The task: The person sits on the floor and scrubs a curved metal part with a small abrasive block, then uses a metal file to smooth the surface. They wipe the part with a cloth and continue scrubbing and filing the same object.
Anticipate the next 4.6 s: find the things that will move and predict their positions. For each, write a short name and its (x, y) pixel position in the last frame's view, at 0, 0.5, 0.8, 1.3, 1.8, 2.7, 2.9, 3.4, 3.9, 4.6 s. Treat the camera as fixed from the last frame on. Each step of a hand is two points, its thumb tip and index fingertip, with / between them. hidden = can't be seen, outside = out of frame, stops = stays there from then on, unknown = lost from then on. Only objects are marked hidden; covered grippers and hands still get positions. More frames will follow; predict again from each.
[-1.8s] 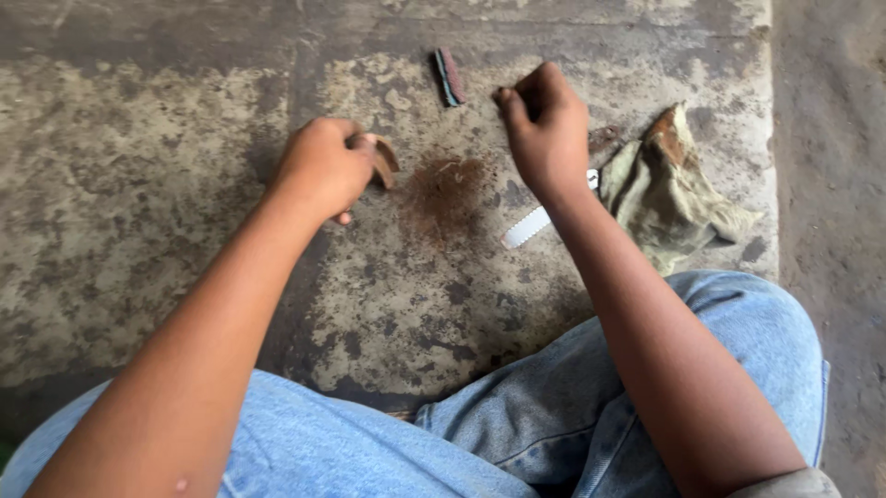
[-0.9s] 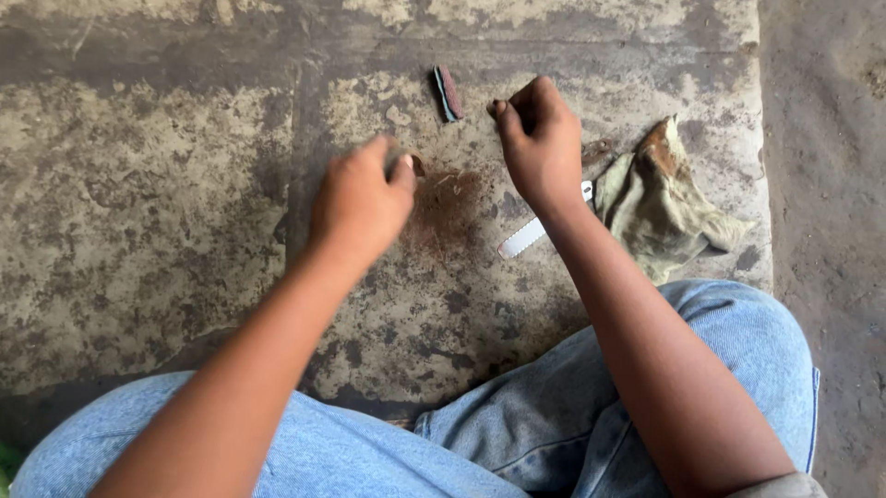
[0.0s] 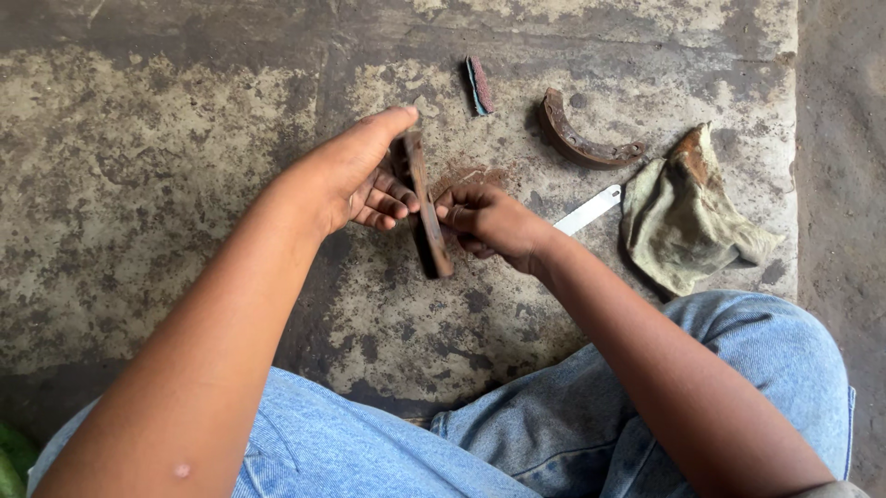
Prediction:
rusty curved metal brake shoe: (425, 205) (430, 197) (428, 190) (417, 181) (417, 149) (434, 154) (452, 145) (448, 165) (441, 165) (435, 160)
small dark folded abrasive piece: (457, 221) (453, 207) (451, 202) (441, 199) (457, 178) (481, 187) (484, 186) (488, 194) (489, 188) (502, 210)
left hand: (413, 118)/(413, 164) (450, 139)/(429, 163) (444, 142)/(420, 159) (441, 118)/(434, 125) (428, 103)/(402, 107) (443, 133)/(422, 112) (470, 163)/(449, 133) (464, 172)/(453, 149) (440, 140)/(431, 114) (444, 123)/(429, 103)
right hand: (440, 213)/(437, 223) (449, 200)/(447, 209) (447, 194)/(443, 204) (438, 199)/(441, 205) (459, 176)/(467, 181) (472, 185)/(480, 179) (464, 188)/(476, 177) (470, 184)/(482, 181) (475, 191)/(486, 184) (491, 198)/(495, 192)

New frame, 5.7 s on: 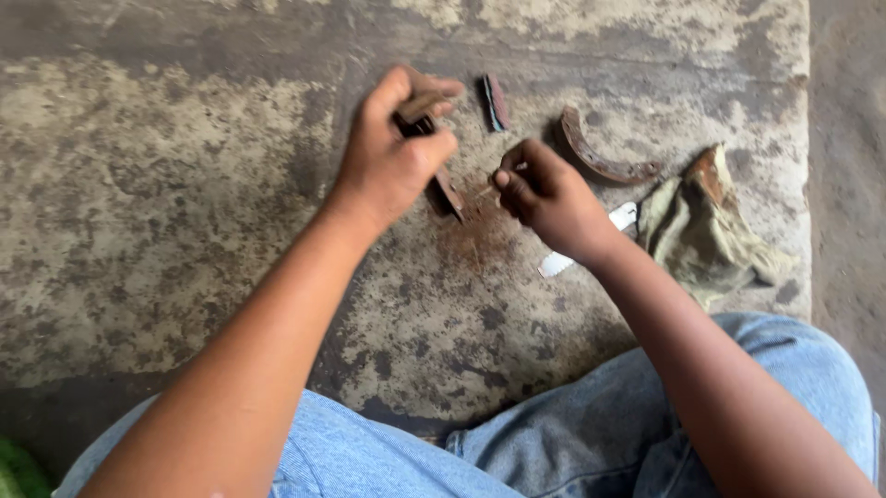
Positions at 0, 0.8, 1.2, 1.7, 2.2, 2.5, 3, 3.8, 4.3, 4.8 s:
rusty curved metal brake shoe: (435, 166) (452, 140) (446, 150) (436, 138) (484, 158) (484, 159) (480, 167) (424, 128) (439, 156) (458, 142)
small dark folded abrasive piece: (508, 180) (494, 218) (489, 216) (489, 224) (505, 215) (505, 216) (505, 217) (585, 122) (488, 198) (488, 214)
left hand: (445, 139)/(437, 113) (468, 152)/(462, 123) (471, 165)/(481, 132) (452, 137)/(443, 116) (490, 162)/(483, 132) (498, 165)/(483, 133) (495, 178)/(491, 150) (415, 104)/(405, 82) (439, 124)/(431, 102) (473, 155)/(471, 127)
right hand: (495, 177)/(502, 183) (481, 217)/(485, 209) (479, 218)/(480, 202) (478, 217)/(488, 210) (488, 203)/(489, 193) (480, 192)/(478, 171) (491, 221)/(490, 208) (585, 102)/(586, 106) (473, 197)/(490, 191) (484, 210)/(474, 206)

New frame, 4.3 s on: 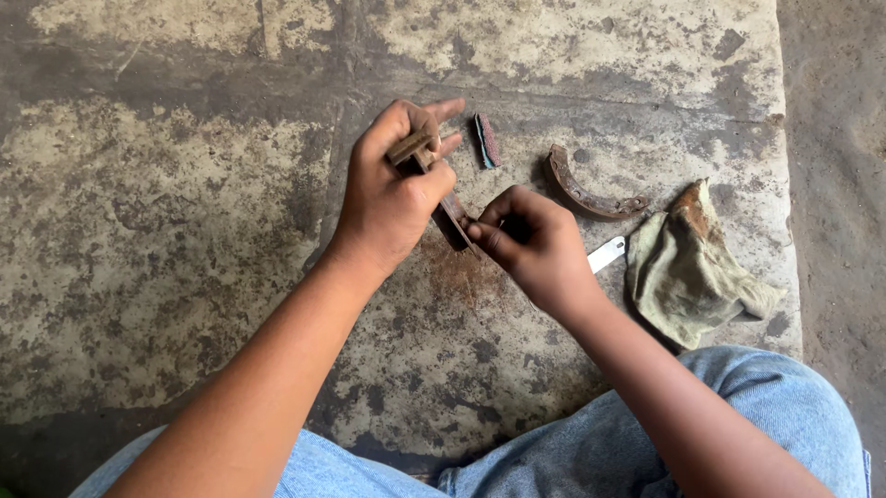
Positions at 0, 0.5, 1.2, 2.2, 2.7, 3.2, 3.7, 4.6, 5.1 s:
rusty curved metal brake shoe: (439, 196) (457, 183) (441, 179) (422, 166) (443, 192) (455, 184) (437, 171) (447, 225) (445, 229)
small dark folded abrasive piece: (487, 232) (487, 247) (494, 273) (484, 277) (489, 278) (489, 272) (478, 289) (477, 305) (475, 306)
left hand: (439, 166)/(431, 147) (471, 196)/(469, 171) (463, 190)/(463, 172) (455, 120)/(441, 181) (482, 141)/(464, 195) (492, 140)/(472, 183) (479, 138)/(467, 179) (491, 160)/(483, 175) (475, 154)/(470, 173)
right hand: (472, 232)/(489, 226) (483, 244)/(474, 240) (473, 246)/(478, 264) (471, 254)/(480, 254) (467, 249)/(475, 269) (471, 238)/(472, 250) (463, 251)/(471, 271) (474, 263)/(477, 277) (467, 277)/(470, 286)

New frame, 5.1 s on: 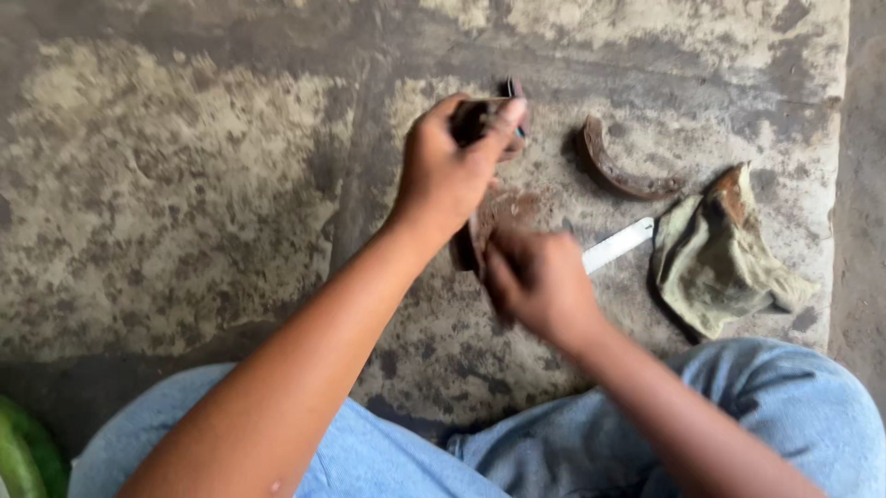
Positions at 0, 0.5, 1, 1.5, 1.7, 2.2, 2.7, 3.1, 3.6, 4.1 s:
rusty curved metal brake shoe: (473, 201) (472, 199) (459, 217) (431, 169) (422, 170) (465, 156) (469, 155) (459, 155) (455, 159) (450, 176)
small dark folded abrasive piece: (497, 284) (493, 295) (482, 297) (477, 316) (503, 279) (567, 186) (545, 211) (541, 220) (518, 228) (504, 235)
left hand: (514, 120)/(505, 141) (512, 126)/(505, 140) (499, 140)/(487, 157) (448, 81)/(447, 103) (438, 68)/(431, 91) (479, 67)/(470, 95) (487, 59)/(481, 90) (473, 55)/(481, 85) (478, 64)/(466, 104) (490, 85)/(454, 121)
right hand: (491, 253)/(493, 262) (486, 254)/(491, 267) (483, 250)/(488, 256) (482, 289)/(471, 291) (616, 162)/(613, 179) (583, 162)/(562, 163) (550, 188)/(537, 184) (545, 190)/(516, 201) (524, 205)/(498, 198) (494, 243)/(509, 244)

